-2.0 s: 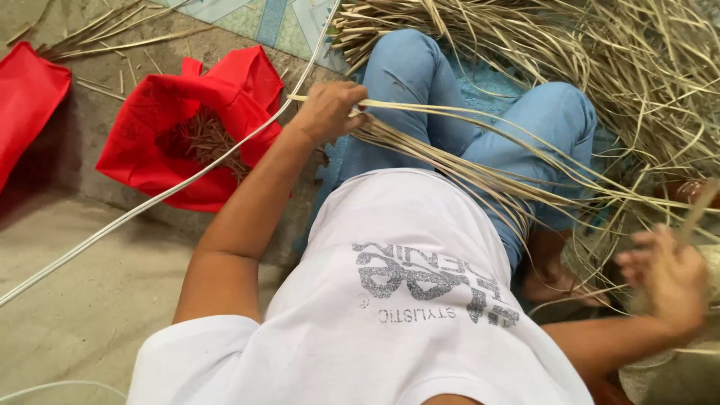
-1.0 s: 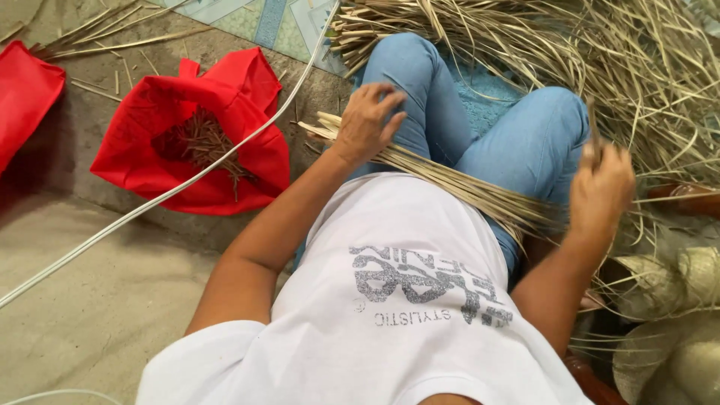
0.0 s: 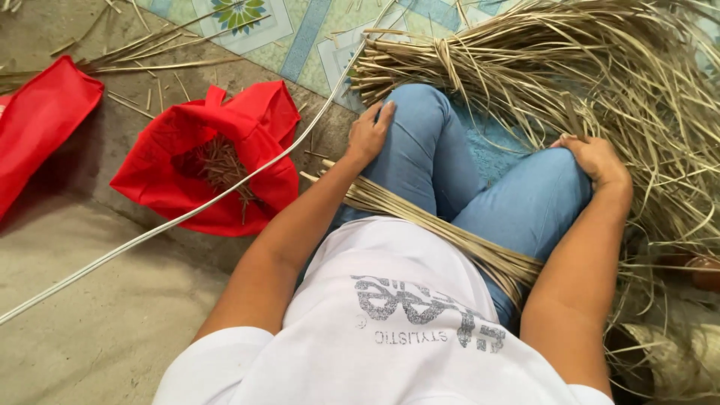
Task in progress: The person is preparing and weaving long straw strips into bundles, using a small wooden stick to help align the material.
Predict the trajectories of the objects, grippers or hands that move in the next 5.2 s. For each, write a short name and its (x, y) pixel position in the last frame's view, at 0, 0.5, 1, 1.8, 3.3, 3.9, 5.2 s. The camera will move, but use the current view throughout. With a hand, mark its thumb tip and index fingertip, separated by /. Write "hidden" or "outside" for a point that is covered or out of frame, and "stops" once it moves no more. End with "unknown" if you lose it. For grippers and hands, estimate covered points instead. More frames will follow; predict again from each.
large tied straw bundle: (540, 62) (540, 62) (540, 62) (540, 62) (561, 23) (582, 16) (582, 16)
left hand: (390, 106)/(385, 104) (362, 45)/(363, 35) (367, 48)/(372, 45) (353, 38)/(352, 35) (385, 67)/(386, 69) (403, 54)/(401, 57) (382, 63)/(379, 61)

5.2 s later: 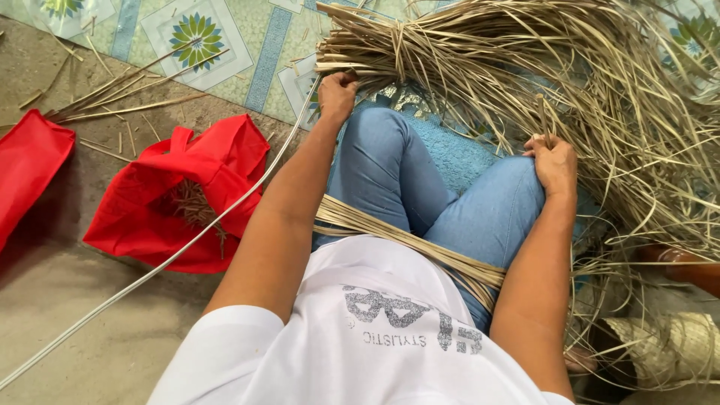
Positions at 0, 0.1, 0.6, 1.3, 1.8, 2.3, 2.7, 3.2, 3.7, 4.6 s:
small flat wooden stick: (546, 126) (547, 126) (537, 129) (541, 135) (558, 149) (555, 145) (557, 146) stops
large tied straw bundle: (509, 47) (509, 47) (509, 47) (509, 47) (509, 47) (544, 50) (536, 48) (521, 51) (523, 53) (523, 57)
left hand: (354, 85)/(352, 82) (354, 84)/(348, 83) (361, 65)/(359, 75) (358, 80)/(356, 82) (361, 78)/(361, 74) (380, 46)/(392, 28) (382, 54)/(385, 51) (382, 83)/(381, 71) (367, 49)/(371, 33) (365, 68)/(387, 14)
right hand: (536, 139)/(528, 149) (536, 138)/(528, 148) (523, 149)/(517, 150) (531, 151)/(525, 150) (551, 159)/(544, 160) stops

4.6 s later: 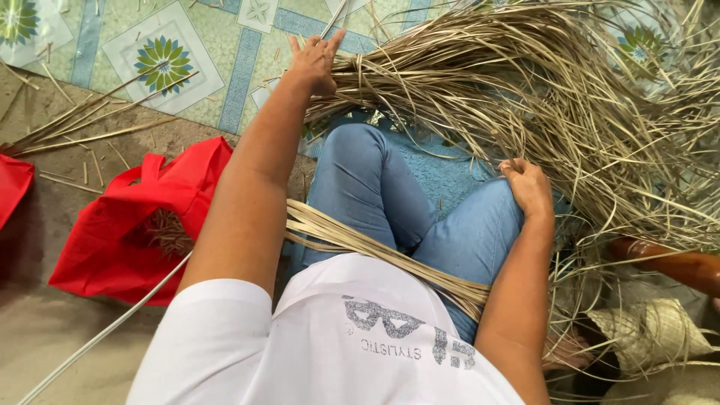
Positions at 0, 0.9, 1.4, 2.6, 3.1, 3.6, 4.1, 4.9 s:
small flat wooden stick: (518, 155) (515, 154) (514, 155) (523, 145) (540, 131) (296, 91) (123, 144) (208, 270)
large tied straw bundle: (475, 68) (470, 68) (472, 72) (457, 153) stops
few long straw strips: hidden hidden hidden hidden hidden (225, 106) (241, 144) (129, 286)
left hand: (323, 82)/(341, 28) (314, 81)/(317, 66) (308, 70)/(310, 71) unknown
right hand: (507, 168)/(502, 168) (505, 166)/(505, 168) (506, 167)/(505, 168) (517, 163)/(513, 163) (530, 127)/(521, 126) (303, 101)/(312, 108) (133, 169)/(139, 162) (245, 263)/(252, 254)

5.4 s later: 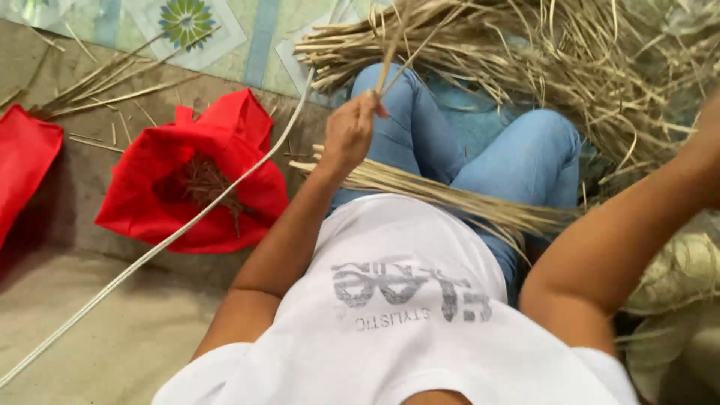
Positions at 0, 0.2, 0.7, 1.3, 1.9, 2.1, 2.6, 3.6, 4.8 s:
small flat wooden stick: (517, 119) (619, 84) (399, 102) (425, 123) (496, 118) (410, 116) (406, 88) (368, 98) (441, 102)
few long straw strips: (411, 47) (417, 43) (434, 71) (443, 99) (483, 112) (465, 122) (458, 115) (456, 109) (432, 92)
left hand: (372, 99)/(382, 121) (379, 99)/(388, 111) (395, 109)/(401, 127) (409, 130)/(407, 153) (382, 142)/(377, 164) (409, 131)/(402, 146) (399, 111)/(402, 108) (353, 71)/(360, 78) (289, 39)/(301, 38)
right hand: outside/(697, 92) (603, 94)/(609, 102) (405, 114)/(402, 129) (428, 120)/(424, 148) (509, 100)/(487, 124) (419, 128)/(417, 139) (423, 84)/(400, 107) (383, 106)/(377, 117) (465, 86)/(430, 104)

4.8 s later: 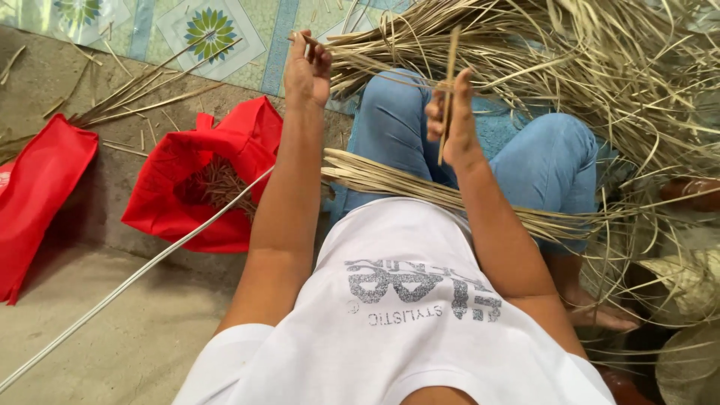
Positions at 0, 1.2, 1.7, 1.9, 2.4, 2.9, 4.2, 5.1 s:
small flat wooden stick: (448, 97) (376, 86) (386, 92) (392, 100) (409, 116) (426, 95) (414, 113) (411, 120)
few long straw strips: (439, 87) (460, 114) (443, 113) (432, 116) (409, 125) (415, 95) (396, 108) (364, 105)
left hand: (293, 33)/(305, 32) (358, 71)/(371, 81) (315, 54)/(335, 60) (288, 48)/(308, 54) (250, 40)/(269, 43) (310, 65)/(358, 54) (344, 57)/(354, 61) (266, 36)/(277, 40)
right hand: (473, 81)/(436, 99) (383, 95)/(379, 102) (397, 101)/(386, 117) (402, 108)/(389, 120) (424, 111)/(404, 127) (444, 88)/(417, 106) (429, 106)/(407, 123) (425, 114)/(404, 126)

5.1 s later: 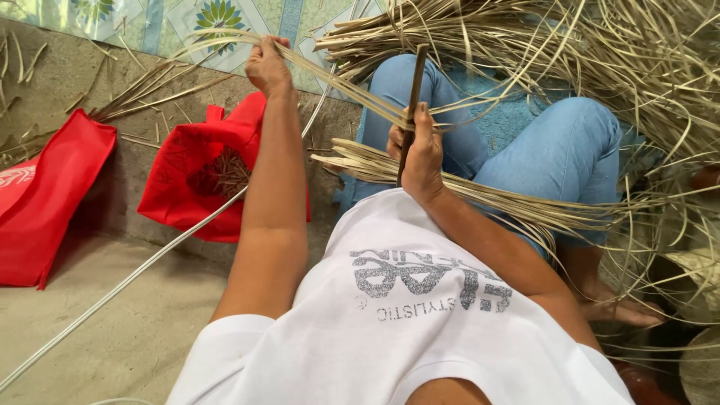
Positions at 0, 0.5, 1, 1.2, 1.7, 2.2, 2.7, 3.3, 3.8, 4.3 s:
small flat wooden stick: (412, 114) (426, 90) (407, 88) (404, 92) (397, 96) (388, 102) (392, 109) (429, 74) (408, 97) (407, 97)
few long straw strips: (366, 100) (365, 79) (361, 85) (359, 73) (350, 62) (335, 58) (314, 63) (341, 60) (333, 52) (342, 40)
left hand: (267, 35)/(277, 38) (335, 77)/(376, 75) (390, 93)/(395, 88) (389, 85)/(392, 82) (375, 72)/(385, 78) (346, 60)/(359, 67) (305, 54)/(321, 59) (415, 88)/(424, 84) (397, 89)/(401, 100) (384, 71)/(395, 75)
right hand: (425, 107)/(405, 120) (440, 83)/(419, 99) (416, 92)/(397, 103) (410, 94)/(397, 110) (402, 103)/(391, 113) (394, 111)/(385, 124) (401, 116)/(390, 129) (431, 86)/(422, 85) (416, 103)/(403, 115) (415, 107)/(403, 118)

